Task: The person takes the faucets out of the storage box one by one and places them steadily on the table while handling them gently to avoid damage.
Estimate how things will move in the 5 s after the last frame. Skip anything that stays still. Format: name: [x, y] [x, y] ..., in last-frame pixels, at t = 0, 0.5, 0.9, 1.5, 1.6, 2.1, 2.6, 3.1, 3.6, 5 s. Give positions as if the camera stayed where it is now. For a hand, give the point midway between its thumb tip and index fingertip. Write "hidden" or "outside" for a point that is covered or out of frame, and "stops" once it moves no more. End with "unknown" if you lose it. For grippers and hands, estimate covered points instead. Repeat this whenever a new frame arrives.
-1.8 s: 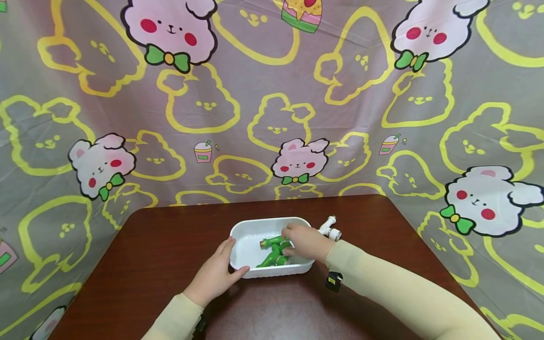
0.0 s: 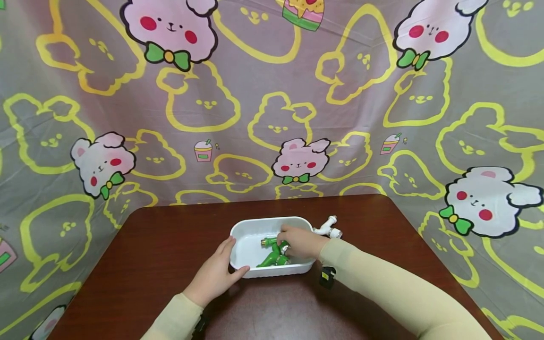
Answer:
green faucet with chrome knob: [276, 243] [276, 242] [276, 240] [276, 238] [276, 238] [279, 235] [284, 234] [288, 231] [299, 222] [337, 221]
right hand: [282, 252] [279, 246] [278, 242] [281, 242] [280, 242] [281, 237] [284, 233] [290, 226] [305, 218] [347, 216]

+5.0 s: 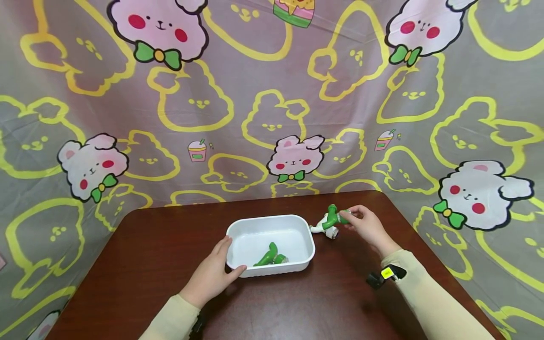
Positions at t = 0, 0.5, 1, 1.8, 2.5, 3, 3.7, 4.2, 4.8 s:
green faucet with chrome knob: [333, 218] [344, 222] [346, 229] [347, 232] [350, 230] stops
right hand: [343, 213] [355, 219] [357, 226] [358, 230] [361, 228] [361, 225] [360, 227] [361, 230] [362, 222]

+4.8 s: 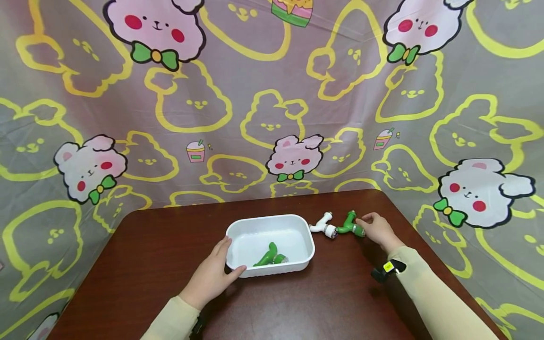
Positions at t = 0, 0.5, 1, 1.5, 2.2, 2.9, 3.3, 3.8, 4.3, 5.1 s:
right hand: [361, 221] [344, 211] [324, 208] [306, 212] [281, 234] [275, 247] [273, 256] [275, 261] [278, 264] [281, 261]

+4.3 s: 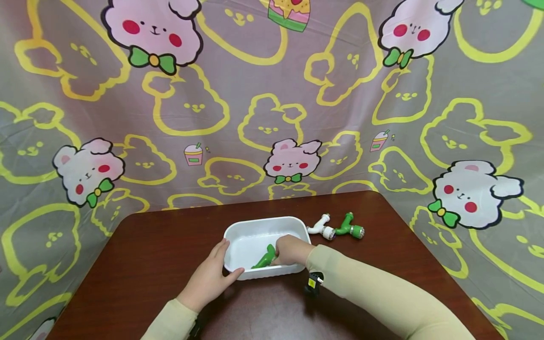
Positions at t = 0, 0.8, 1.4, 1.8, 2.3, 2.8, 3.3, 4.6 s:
green faucet with chrome knob: [269, 257] [269, 255] [270, 250] [271, 248] [275, 245] [276, 241] [276, 239] [278, 234]
right hand: [276, 266] [278, 262] [278, 251] [278, 247] [280, 242] [280, 237] [281, 235] [281, 232]

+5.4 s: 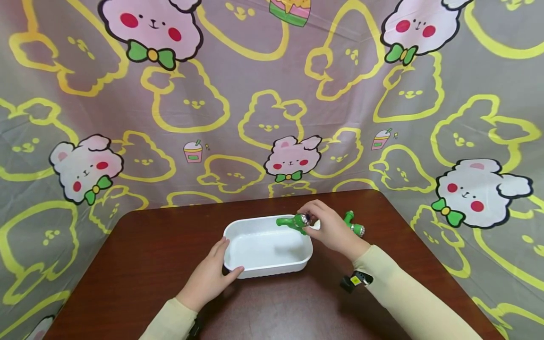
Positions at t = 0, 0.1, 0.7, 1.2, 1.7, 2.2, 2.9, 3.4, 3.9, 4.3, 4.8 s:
green faucet with chrome knob: [296, 223] [300, 223] [322, 225] [330, 230] [334, 238] [332, 242] [334, 245] [334, 244] [334, 246] stops
right hand: [300, 223] [305, 222] [327, 224] [335, 229] [338, 237] [335, 242] [334, 246] [334, 248] [337, 247] [342, 250] [345, 253]

